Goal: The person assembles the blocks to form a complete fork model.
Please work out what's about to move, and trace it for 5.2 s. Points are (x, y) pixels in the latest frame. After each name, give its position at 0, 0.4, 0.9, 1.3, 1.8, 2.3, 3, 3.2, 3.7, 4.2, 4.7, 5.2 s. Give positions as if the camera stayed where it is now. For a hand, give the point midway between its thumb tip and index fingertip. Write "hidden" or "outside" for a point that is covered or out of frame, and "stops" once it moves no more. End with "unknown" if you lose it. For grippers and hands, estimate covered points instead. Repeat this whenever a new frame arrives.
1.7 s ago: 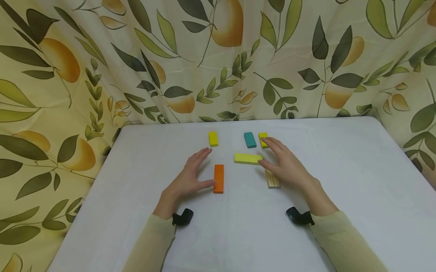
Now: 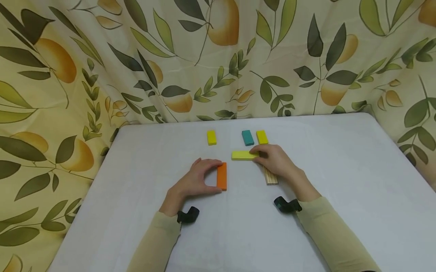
long orange block: (222, 176) (229, 176) (235, 176) stops
long pale yellow block: (245, 156) (242, 154) (238, 153) (237, 153) (236, 153) (236, 155) (237, 156) stops
left hand: (230, 176) (237, 176) (243, 175) (246, 174) (247, 180) (247, 178) (247, 177) (247, 177) (247, 178) (247, 177) (246, 177) (244, 164)
right hand: (259, 156) (257, 155) (252, 154) (251, 153) (253, 153) (253, 155) (253, 156) (253, 156) (254, 157) (255, 156) (255, 155) (268, 161)

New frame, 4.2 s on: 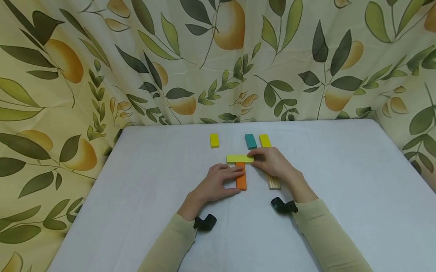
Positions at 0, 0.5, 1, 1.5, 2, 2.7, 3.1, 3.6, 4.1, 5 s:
natural wood block: (274, 180) (274, 180) (274, 180) (274, 180) (274, 180) (273, 181) (267, 181) (260, 185) (255, 193) (243, 206)
left hand: (250, 181) (249, 180) (247, 168) (250, 168) (250, 170) stops
right hand: (258, 160) (258, 158) (271, 165) (276, 177) (277, 183) (278, 182) (273, 183) (266, 189) (260, 196) (250, 209)

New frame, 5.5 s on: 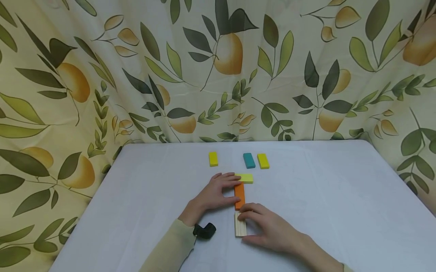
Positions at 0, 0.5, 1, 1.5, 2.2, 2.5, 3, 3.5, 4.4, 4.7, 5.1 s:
right hand: (247, 229) (247, 224) (247, 223) (247, 224) (247, 222) (248, 222) (257, 198) (266, 168) (272, 162) stops

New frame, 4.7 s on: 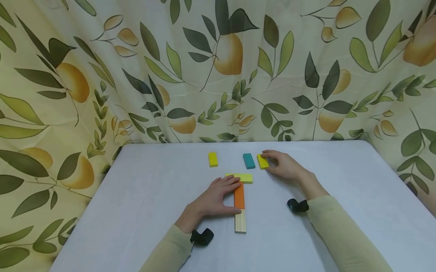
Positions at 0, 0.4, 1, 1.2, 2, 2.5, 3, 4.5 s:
small yellow block: (263, 161) (260, 162) (254, 164) (252, 165) stops
right hand: (271, 162) (268, 163) (262, 165) (261, 165) (259, 168) (259, 168) (259, 168) (251, 160)

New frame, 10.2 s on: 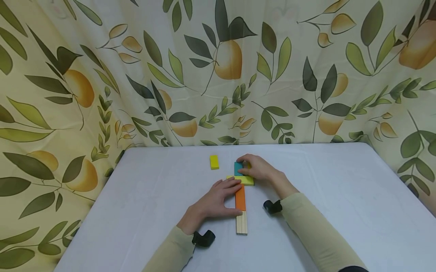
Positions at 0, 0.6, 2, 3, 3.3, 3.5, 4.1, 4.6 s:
right hand: (245, 166) (245, 166) (258, 165) (261, 164) (258, 166) (255, 167) (247, 177) (245, 182)

